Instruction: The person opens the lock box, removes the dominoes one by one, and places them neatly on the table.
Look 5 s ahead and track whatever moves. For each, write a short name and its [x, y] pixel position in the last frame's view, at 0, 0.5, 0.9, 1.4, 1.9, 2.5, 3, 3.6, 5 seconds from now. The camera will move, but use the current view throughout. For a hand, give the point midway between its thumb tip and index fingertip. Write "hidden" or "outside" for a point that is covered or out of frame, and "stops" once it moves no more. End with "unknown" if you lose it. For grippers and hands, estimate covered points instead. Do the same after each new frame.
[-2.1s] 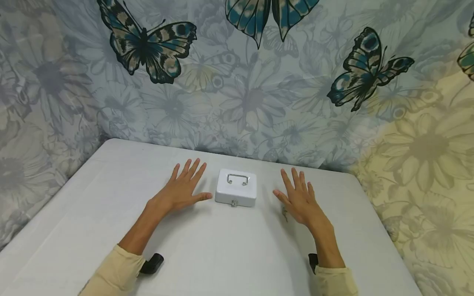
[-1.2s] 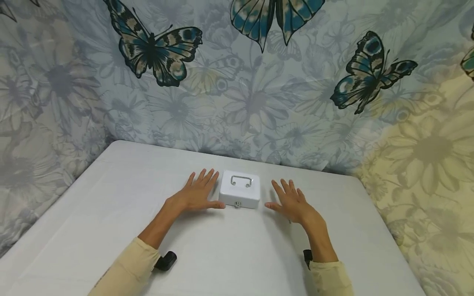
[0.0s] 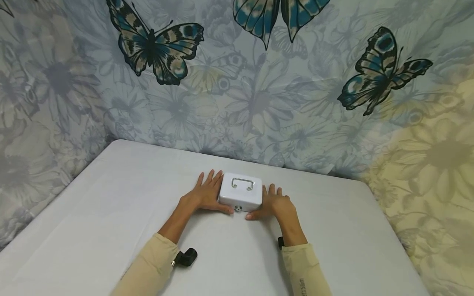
left hand: [235, 192] [238, 190] [237, 191] [237, 190] [237, 187] [237, 182] stops

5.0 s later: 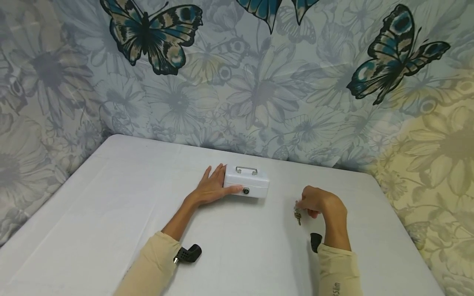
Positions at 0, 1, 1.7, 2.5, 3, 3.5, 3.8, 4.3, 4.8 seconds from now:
small keys on a ring: [298, 214] [294, 207] [286, 198] [266, 201] [251, 201] [248, 196] [246, 198] stops
right hand: [309, 210] [304, 208] [297, 202] [279, 205] [264, 206] [259, 203] [257, 203] [256, 199] [257, 194]

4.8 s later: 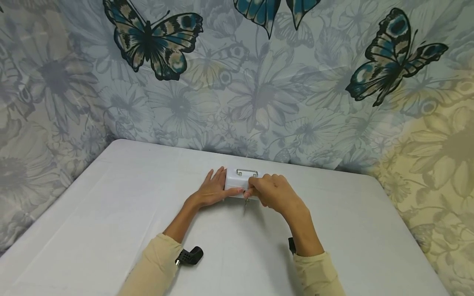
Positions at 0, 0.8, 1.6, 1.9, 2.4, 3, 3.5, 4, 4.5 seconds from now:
small keys on a ring: [245, 201] [246, 201] [245, 201] [246, 200] [245, 206] [241, 214] stops
left hand: [241, 179] [242, 179] [242, 179] [242, 180] [241, 183] [239, 189] stops
right hand: [258, 196] [256, 202] [257, 206] [259, 209] [260, 211] [272, 188] [266, 194] stops

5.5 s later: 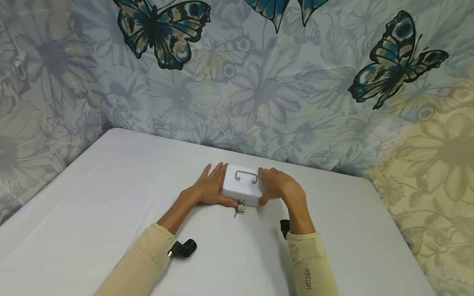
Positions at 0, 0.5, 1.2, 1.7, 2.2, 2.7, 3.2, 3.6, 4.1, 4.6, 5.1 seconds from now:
right hand: [266, 191] [264, 185] [264, 175] [268, 162] [276, 145] [277, 144] [275, 148] [282, 150] [281, 169] [267, 186] [268, 188]

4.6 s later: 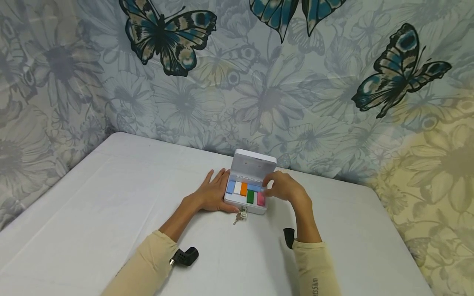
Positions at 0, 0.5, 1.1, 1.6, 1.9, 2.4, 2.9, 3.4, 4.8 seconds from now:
pink domino: [261, 200] [260, 199] [256, 201] [264, 188] [270, 183] [286, 188] [280, 198] stops
right hand: [270, 193] [271, 195] [265, 198] [272, 190] [276, 182] [292, 186] [288, 196] [290, 198] [286, 198]

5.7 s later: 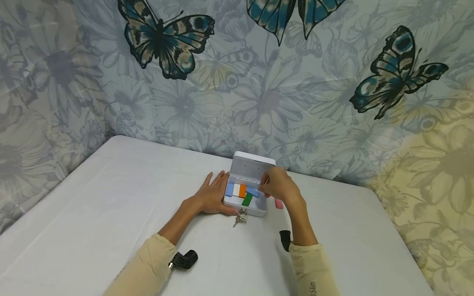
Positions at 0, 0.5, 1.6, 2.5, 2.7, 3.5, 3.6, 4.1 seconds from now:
green domino: [247, 200] [246, 202] hidden [258, 188] [266, 184] [287, 200] stops
right hand: [268, 191] [252, 198] [255, 196] [264, 185] [272, 182] [295, 198] [295, 199] [292, 201]

